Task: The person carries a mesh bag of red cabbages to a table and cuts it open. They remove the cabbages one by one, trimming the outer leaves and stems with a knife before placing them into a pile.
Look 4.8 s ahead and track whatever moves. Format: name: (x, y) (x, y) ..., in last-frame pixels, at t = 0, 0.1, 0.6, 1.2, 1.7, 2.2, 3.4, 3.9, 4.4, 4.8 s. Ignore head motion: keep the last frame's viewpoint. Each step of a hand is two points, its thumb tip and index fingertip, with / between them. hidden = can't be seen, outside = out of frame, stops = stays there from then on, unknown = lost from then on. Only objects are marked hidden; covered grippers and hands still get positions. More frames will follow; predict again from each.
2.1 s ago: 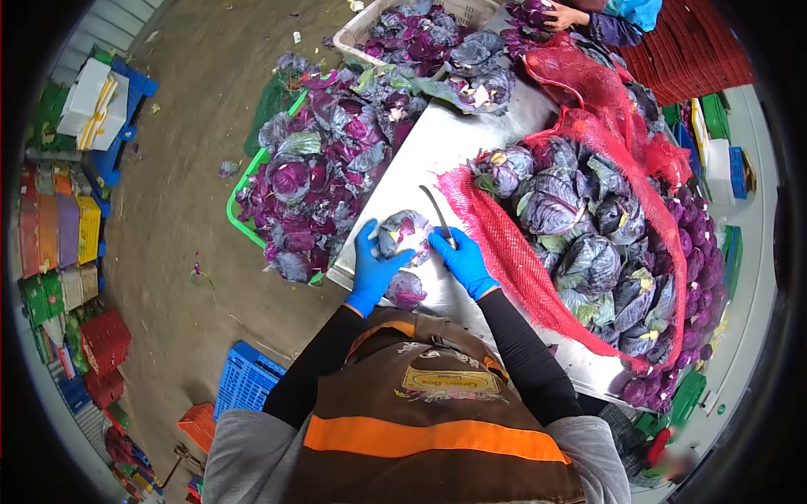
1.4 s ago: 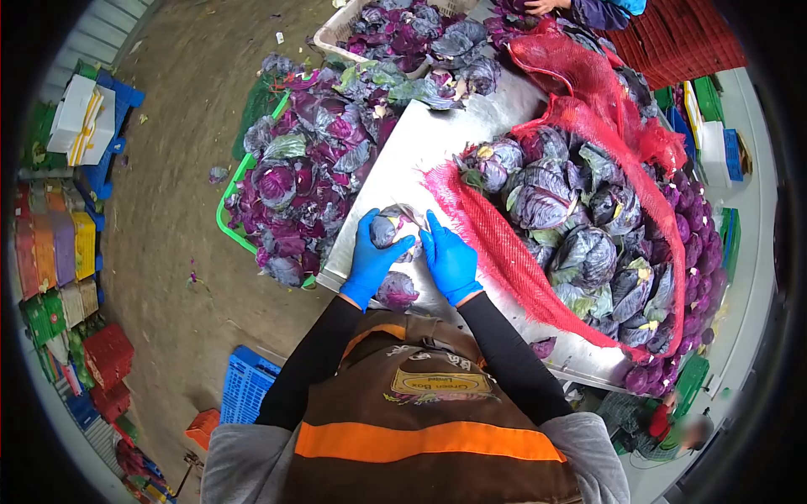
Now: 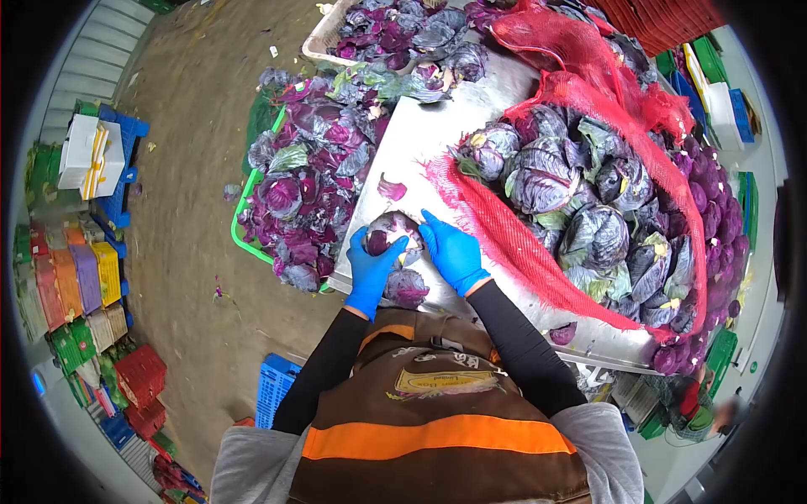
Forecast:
curved knife: (417, 227) (412, 224) (441, 145) (424, 244) (446, 232) hidden (434, 212) (435, 201) (440, 226) (450, 221)
red cabbage: (395, 238) (393, 237) (391, 262) (393, 251) (399, 253) (397, 256) (399, 264) (394, 246) (402, 246) (405, 245)
purple cabbage leaf: hidden hidden (410, 158) (411, 121) stops
left hand: (401, 241)/(368, 229) (402, 242)/(368, 229) (402, 280)/(378, 239) (407, 252)/(381, 244) (412, 261)/(382, 246) (400, 259)/(385, 243) (400, 274)/(385, 245) (389, 253)/(388, 239) (416, 248)/(387, 244) (421, 251)/(384, 245)
right hand: (419, 233)/(423, 215) (418, 229)/(422, 211) (423, 171)/(435, 159) (426, 260)/(432, 237) (441, 256)/(446, 250) (432, 221)/(435, 204) (427, 236)/(433, 233) (422, 221)/(437, 208) (428, 256)/(441, 245) (434, 251)/(442, 249)

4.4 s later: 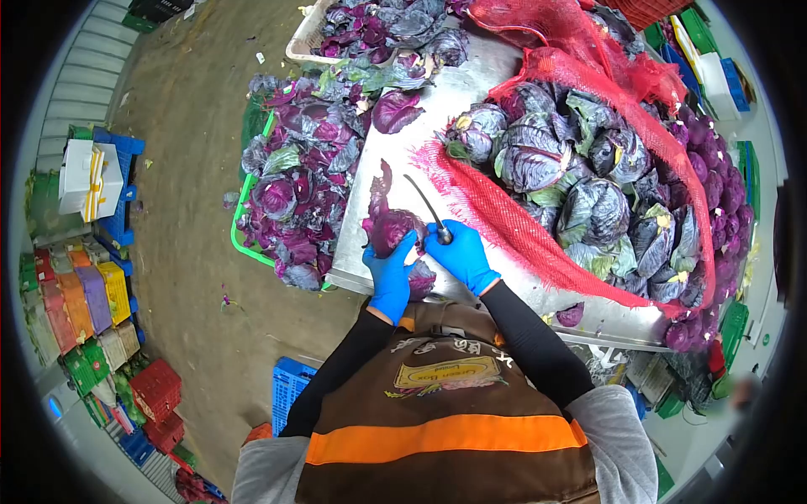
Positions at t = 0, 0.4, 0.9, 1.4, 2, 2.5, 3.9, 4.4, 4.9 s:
curved knife: (432, 213) (442, 206) (433, 211) (428, 213) (440, 215) (455, 185) (449, 196) (456, 180) (454, 190)
red cabbage: (396, 236) (400, 235) (405, 247) (405, 250) (416, 255) (384, 249) (397, 233) (398, 224) (384, 216)
left hand: (410, 237)/(381, 236) (416, 240)/(379, 237) (431, 269)/(378, 234) (428, 277)/(381, 232) (429, 282)/(390, 233) (385, 262)/(367, 233) (416, 256)/(371, 208) (399, 234)/(380, 203) (351, 201)/(386, 184)
right hand: (422, 244)/(435, 231) (428, 238)/(436, 235) (430, 246)/(433, 235) (427, 243)/(431, 233) (438, 248)/(439, 243) (442, 207)/(444, 207) (429, 223)/(429, 219) (439, 208)/(436, 197) (442, 233)/(438, 230)

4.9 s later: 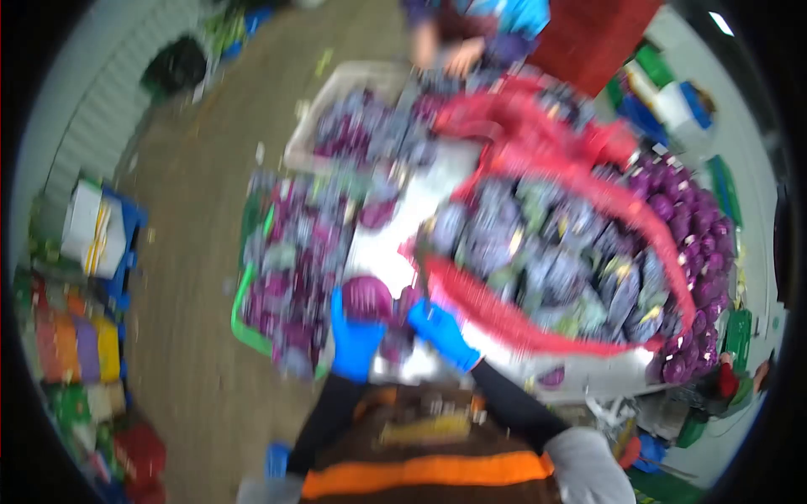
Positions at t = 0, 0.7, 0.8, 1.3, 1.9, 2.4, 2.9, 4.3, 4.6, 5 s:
curved knife: (420, 280) (418, 279) (422, 281) (435, 262) (414, 269) (416, 285) (419, 283) (662, 355) (613, 395) (628, 335)
red cabbage: (366, 304) (376, 295) (378, 298) (374, 302) (370, 289) (369, 296) (365, 287) (681, 325) (633, 385) hidden
left hand: (339, 292)/(366, 279) (340, 285)/(373, 277) (350, 292)/(372, 282) (351, 301)/(366, 290) (344, 297)/(362, 282) (367, 307)/(350, 282) (348, 296)/(358, 280) (445, 287)/(445, 275) (422, 283)/(422, 276) (490, 266)/(488, 257)
right hand: (412, 315)/(410, 313) (403, 310)/(413, 283) (402, 309)/(411, 284) (422, 286)/(422, 277) (387, 303)/(400, 280) (397, 301)/(398, 291) (397, 298)/(396, 282) (687, 348)/(674, 334) (640, 394)/(636, 382) (642, 309)/(642, 301)

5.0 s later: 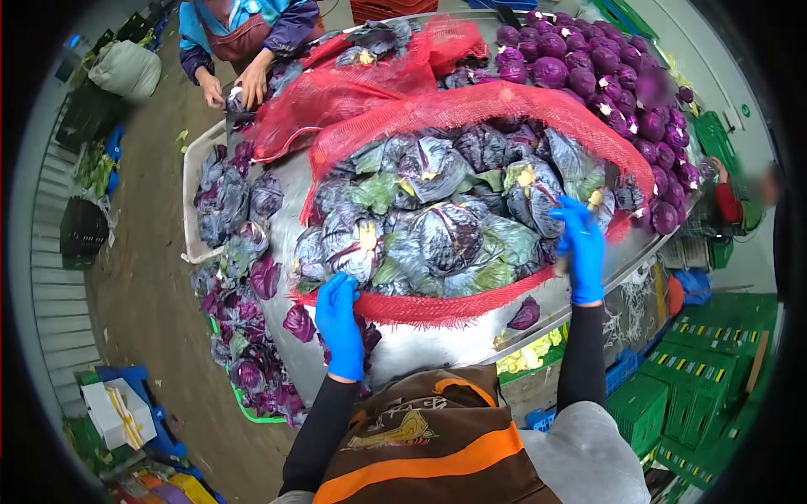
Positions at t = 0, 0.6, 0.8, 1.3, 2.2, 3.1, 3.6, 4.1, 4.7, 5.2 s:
curved knife: (566, 256) (468, 284) (379, 350) (345, 346) (347, 366) (338, 352) (263, 314) (325, 362) (327, 354) (334, 336)
red cabbage: (444, 239) (411, 295) (326, 376) (303, 384) (312, 367) (307, 395) (320, 376) (337, 358) stops
left hand: (347, 287)/(345, 275) (402, 321)/(363, 284) (314, 377)/(282, 357) (315, 388)/(281, 382) (327, 372)/(286, 359) (298, 400)/(286, 390) (305, 389)/(307, 387) (339, 366)/(309, 362) (334, 361)/(316, 362) (343, 360)/(311, 364)
right hand: (569, 217)/(566, 204) (439, 305)/(444, 267) (361, 370)/(360, 349) (348, 361)/(343, 349) (349, 362)/(346, 356) (343, 367)/(358, 348) (268, 333)/(280, 318) (335, 371)/(331, 354) (336, 359)/(330, 342) (330, 340)/(333, 323)

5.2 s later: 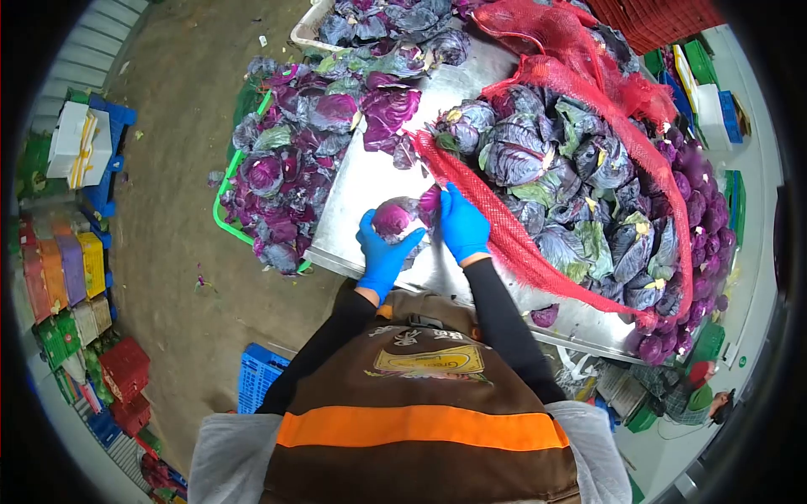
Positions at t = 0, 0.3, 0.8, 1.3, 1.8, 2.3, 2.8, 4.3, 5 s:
curved knife: (439, 202) (420, 197) (404, 206) (386, 215) (410, 162) (408, 218) (389, 206) (414, 187) (398, 229)
red cabbage: (398, 224) (389, 238) (378, 233) (378, 225) (375, 241) (381, 224) (376, 222) stops
large grey-purple cabbage leaf: hidden hidden hidden hidden (394, 197) (382, 147) stops
left hand: (416, 228)/(368, 208) (398, 252)/(365, 217) (387, 242)/(346, 221) (389, 228)/(353, 206) (382, 258)/(353, 219) (382, 228)/(363, 229) (386, 221)/(361, 214) (374, 230)/(343, 214) (387, 228)/(349, 200)
right hand: (436, 201)/(444, 190) (414, 218)/(424, 215) (412, 205)/(421, 192) (402, 230)/(406, 204) (409, 174)/(416, 176) (418, 230)/(421, 211) (401, 221)/(408, 198) (398, 209)/(403, 209) (420, 247)/(422, 241)

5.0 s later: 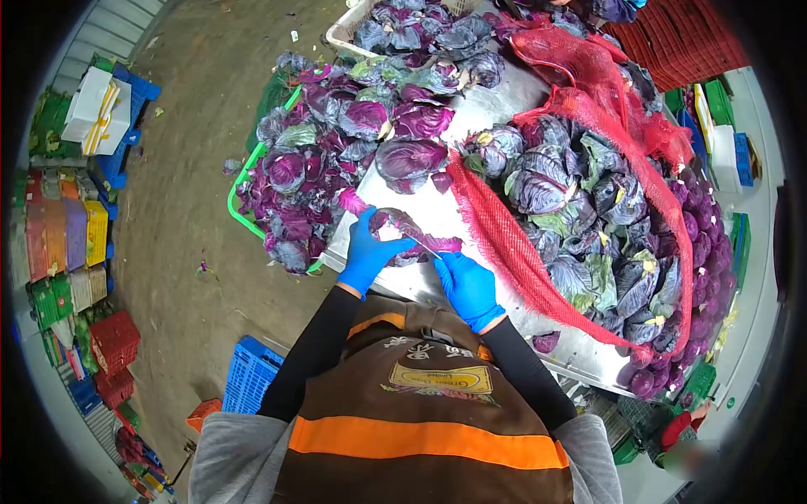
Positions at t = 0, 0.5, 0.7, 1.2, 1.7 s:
curved knife: (420, 243) (424, 242) (454, 227) (412, 231) (446, 210)
left hand: (408, 241)/(372, 209) (409, 240)/(373, 208) (408, 245)/(375, 208) (418, 269)/(392, 222) (417, 273)/(385, 217)
right hand: (440, 264)/(442, 258) (445, 259)/(449, 260) (451, 244)/(456, 243) (418, 259)/(425, 245) (434, 235)/(443, 223)

